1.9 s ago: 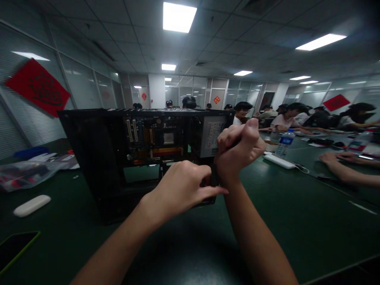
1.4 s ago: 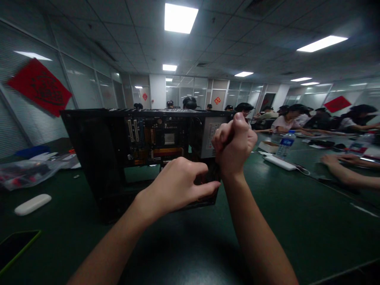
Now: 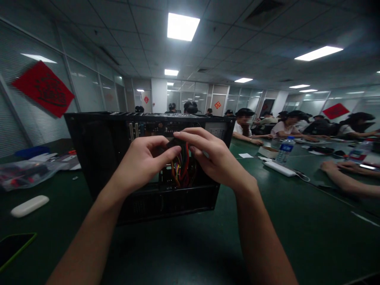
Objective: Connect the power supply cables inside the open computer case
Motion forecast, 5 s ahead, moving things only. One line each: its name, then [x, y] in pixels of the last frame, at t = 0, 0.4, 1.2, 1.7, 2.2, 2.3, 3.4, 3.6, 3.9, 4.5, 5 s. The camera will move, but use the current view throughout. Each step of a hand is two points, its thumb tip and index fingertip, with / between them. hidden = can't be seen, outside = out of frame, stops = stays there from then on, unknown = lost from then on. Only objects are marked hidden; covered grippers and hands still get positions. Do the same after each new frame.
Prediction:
multicolored power cable bundle: [182, 165] [181, 170] [180, 167] [172, 169] [169, 175] [169, 176] [168, 178] stops
left hand: [182, 150]/[173, 158] [182, 160]/[182, 150] [170, 151]/[172, 146] [168, 156]/[171, 154] [164, 166]/[166, 164] [164, 168]/[166, 166] [163, 169]/[165, 169] [163, 169]/[165, 168] [162, 169]/[162, 166] [162, 170]/[163, 168] [163, 169]/[165, 169]
right hand: [194, 149]/[172, 135] [181, 152]/[167, 144] [180, 149]/[177, 144] [177, 164]/[171, 161] [176, 170]/[175, 170] [175, 172]/[174, 171] [173, 174]/[172, 173] stops

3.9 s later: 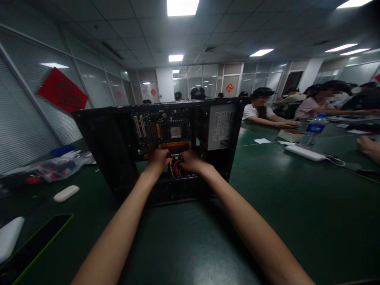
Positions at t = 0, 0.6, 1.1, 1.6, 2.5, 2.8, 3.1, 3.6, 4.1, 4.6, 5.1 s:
right hand: [180, 164]/[178, 162] [180, 165]/[179, 163] [180, 165]/[179, 163] [179, 163]/[178, 162] [178, 155]/[176, 154] [178, 157]/[178, 155] [179, 157]/[178, 156] [179, 158]/[179, 156] [180, 156]/[179, 156] [183, 159]/[179, 154] [186, 156]/[182, 154]

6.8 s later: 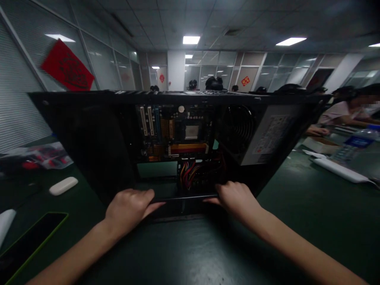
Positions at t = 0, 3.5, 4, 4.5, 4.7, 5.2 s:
open black computer case: [180, 152] hidden [275, 162] [266, 161] [259, 161] [228, 160]

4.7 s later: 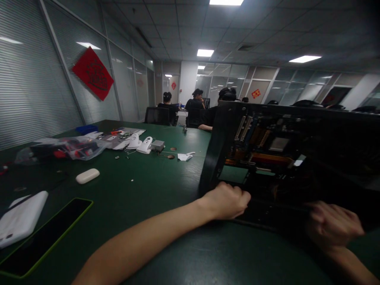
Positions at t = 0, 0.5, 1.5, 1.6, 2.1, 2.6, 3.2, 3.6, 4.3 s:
open black computer case: [285, 169] [258, 163] [191, 157] stops
multicolored power cable bundle: [293, 191] [293, 191] [293, 191] [191, 177] [186, 164] [185, 151] [179, 129] [178, 132] [181, 141]
left hand: [245, 208]/[240, 199] [202, 196]/[198, 192] [177, 185]/[170, 185] [186, 175]/[181, 173] [177, 168]/[177, 157] [183, 169]/[186, 157] [167, 121]/[170, 116] [168, 126]/[171, 120] [157, 129]/[170, 121]
right hand: [312, 212]/[300, 207] [257, 199]/[253, 193] [196, 180]/[195, 180] [195, 182]/[196, 181] [184, 149]/[187, 162] [212, 127]/[201, 135] [214, 175]/[208, 171] [191, 174]/[193, 172] [228, 124]/[207, 126]

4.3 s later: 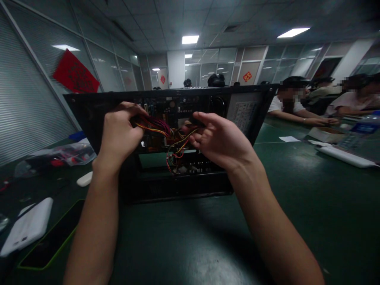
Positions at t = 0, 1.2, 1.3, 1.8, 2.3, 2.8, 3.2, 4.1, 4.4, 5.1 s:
multicolored power cable bundle: [169, 135] [196, 158] [196, 159] [179, 158] [192, 184] [187, 182] [188, 186] [191, 177] [190, 176] [192, 179]
left hand: [140, 125]/[151, 116] [146, 130]/[152, 122] [146, 130]/[152, 122] [157, 131]/[160, 121] [186, 155]/[209, 125] [187, 156]/[206, 112] [189, 157]/[210, 119] [188, 150]/[190, 142] [188, 153]/[191, 144] [190, 157]/[193, 135]
right hand: [197, 110]/[184, 115] [213, 164]/[198, 149] [217, 164]/[202, 146] [265, 132]/[241, 147] [178, 163]/[187, 162] [177, 154]/[185, 157] [170, 164]/[167, 143] [183, 137]/[181, 122] [183, 137]/[181, 122] [181, 137]/[174, 133]

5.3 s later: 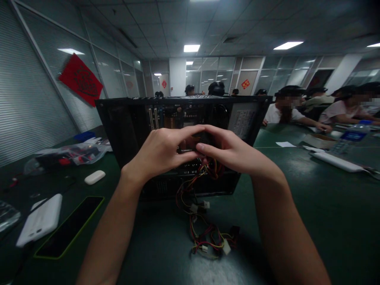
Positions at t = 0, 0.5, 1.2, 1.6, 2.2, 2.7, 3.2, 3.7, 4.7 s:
left hand: [197, 155]/[206, 129] [195, 159]/[203, 137] [197, 164]/[203, 147] [202, 164]/[205, 150] [203, 167]/[206, 147] [204, 170]/[206, 144] stops
right hand: [195, 147]/[185, 132] [201, 157]/[189, 128] [202, 163]/[187, 135] [202, 161]/[187, 133] [201, 162]/[186, 133] [202, 163]/[186, 136] [202, 164]/[187, 140] stops

